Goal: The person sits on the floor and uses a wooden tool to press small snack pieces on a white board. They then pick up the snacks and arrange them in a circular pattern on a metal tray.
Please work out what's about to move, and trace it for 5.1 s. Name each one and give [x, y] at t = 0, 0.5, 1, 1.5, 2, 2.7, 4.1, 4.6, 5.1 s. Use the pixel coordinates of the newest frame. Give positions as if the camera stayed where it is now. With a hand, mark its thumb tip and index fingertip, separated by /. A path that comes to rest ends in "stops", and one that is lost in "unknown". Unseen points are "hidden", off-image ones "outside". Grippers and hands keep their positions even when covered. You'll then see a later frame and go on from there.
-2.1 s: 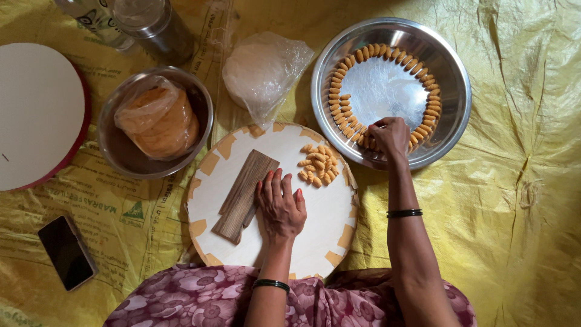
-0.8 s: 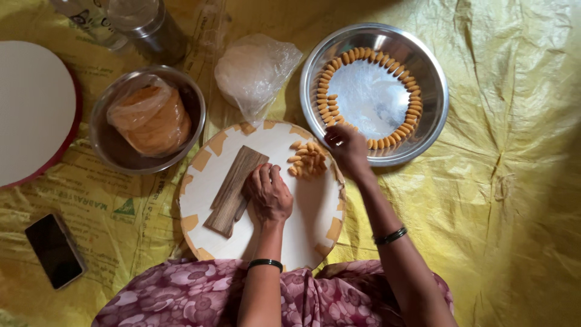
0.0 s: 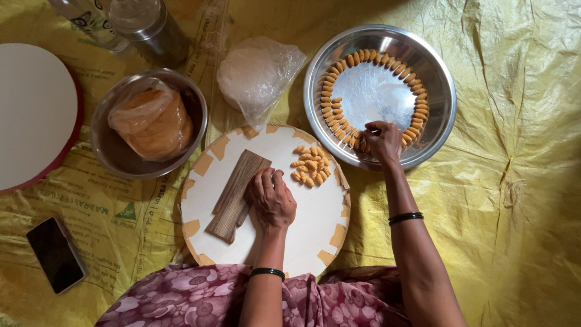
orange oval snack piece: hidden hidden hidden hidden hidden hidden hidden [315, 152] [380, 135]
right hand: [365, 133]/[367, 128] [366, 133]/[367, 129] [364, 134]/[364, 127] [368, 136]/[363, 126] [360, 136]/[365, 131] [367, 134]/[369, 131] [327, 143]/[321, 137] [314, 154]/[316, 146] [381, 135]/[383, 129]

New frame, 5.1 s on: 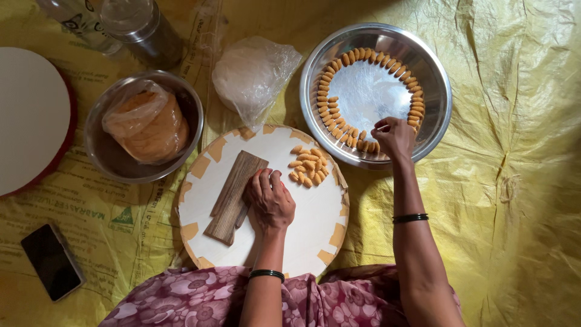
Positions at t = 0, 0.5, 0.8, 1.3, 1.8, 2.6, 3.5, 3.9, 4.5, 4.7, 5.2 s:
orange oval snack piece: hidden hidden hidden hidden hidden [306, 145] [378, 131] [374, 136] stops
right hand: [375, 133]/[377, 127] [373, 135]/[374, 132] [373, 136]/[374, 133] [367, 134]/[369, 132] [372, 134]/[375, 131] [304, 144]/[303, 137] [379, 130]/[381, 128] [375, 136]/[377, 133] [365, 123]/[362, 118] [326, 142]/[320, 139] [325, 143]/[326, 152]

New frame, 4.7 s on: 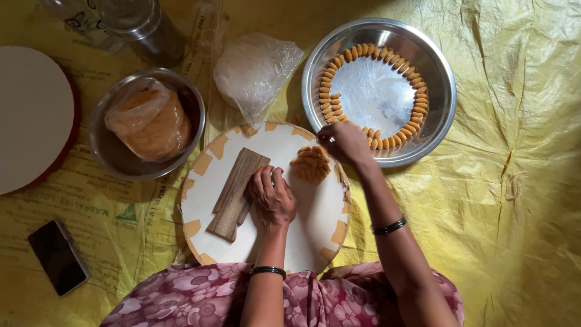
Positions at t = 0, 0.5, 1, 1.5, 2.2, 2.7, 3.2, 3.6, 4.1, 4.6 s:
orange oval snack piece: hidden [317, 147] [362, 123] [386, 132] stops
orange oval snack piece: hidden hidden hidden hidden hidden hidden [303, 151] [309, 147] [392, 118] [391, 130]
right hand: [325, 139]/[319, 136] [324, 140]/[325, 149] [359, 126]/[358, 119] [389, 133]/[388, 129] [388, 132]/[387, 128] [383, 130]/[380, 124] [305, 150]/[304, 149] [311, 144]/[308, 143] [395, 115]/[395, 109] [395, 127]/[390, 123]

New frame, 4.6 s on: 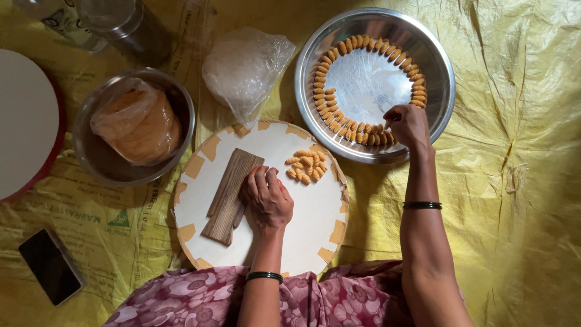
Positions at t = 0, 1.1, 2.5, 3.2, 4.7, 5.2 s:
orange oval snack piece: hidden hidden hidden [325, 117] [386, 122] [388, 122]
right hand: [391, 121]/[386, 118] [388, 122]/[382, 120] [309, 141]/[300, 136] [327, 120]/[322, 111] [392, 119]/[392, 115] [393, 119]/[393, 114]

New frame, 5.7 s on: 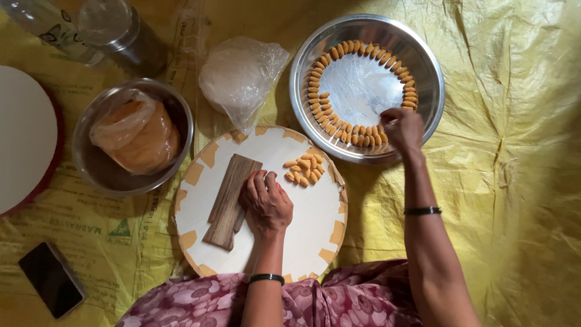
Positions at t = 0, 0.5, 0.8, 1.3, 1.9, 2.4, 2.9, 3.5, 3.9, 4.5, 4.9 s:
orange oval snack piece: hidden [319, 161] [319, 161] [322, 161] [325, 148] [403, 119] [393, 119] [391, 120] stops
left hand: [278, 185]/[274, 175] [281, 183]/[276, 172] [281, 176]/[282, 164] [283, 165]/[287, 157] [316, 172]/[313, 158] [342, 203]/[342, 185] [345, 205]/[344, 179] [344, 202]/[343, 178] stops
right hand: [382, 120]/[380, 117] [333, 175]/[329, 168] [338, 170]/[334, 165] [326, 165]/[323, 160] [328, 149]/[324, 140] [411, 115]/[410, 111] [395, 120]/[392, 113] [395, 120]/[391, 116] [396, 117]/[394, 113] [392, 125]/[384, 118] [393, 128]/[385, 126]

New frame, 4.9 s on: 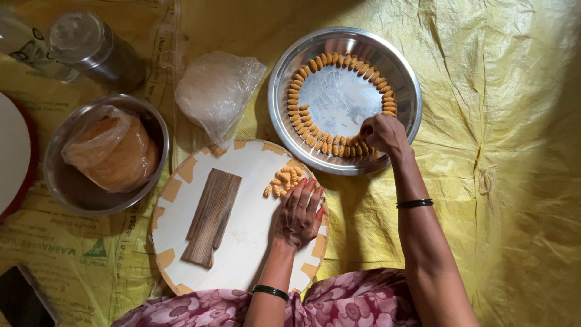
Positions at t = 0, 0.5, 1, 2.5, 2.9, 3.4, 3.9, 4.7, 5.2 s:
left hand: [321, 210]/[320, 187] [320, 210]/[320, 187] [320, 210]/[319, 186] [293, 186]/[265, 173] [292, 185]/[266, 172] [286, 185]/[264, 171] [278, 185]/[258, 172] stops
right hand: [371, 134]/[363, 133] [372, 133]/[362, 127] [372, 126]/[367, 123] [372, 126]/[367, 124] [369, 125]/[367, 121] [359, 120]/[357, 116] [295, 161]/[287, 161] [292, 161]/[282, 164] [290, 164]/[283, 157]

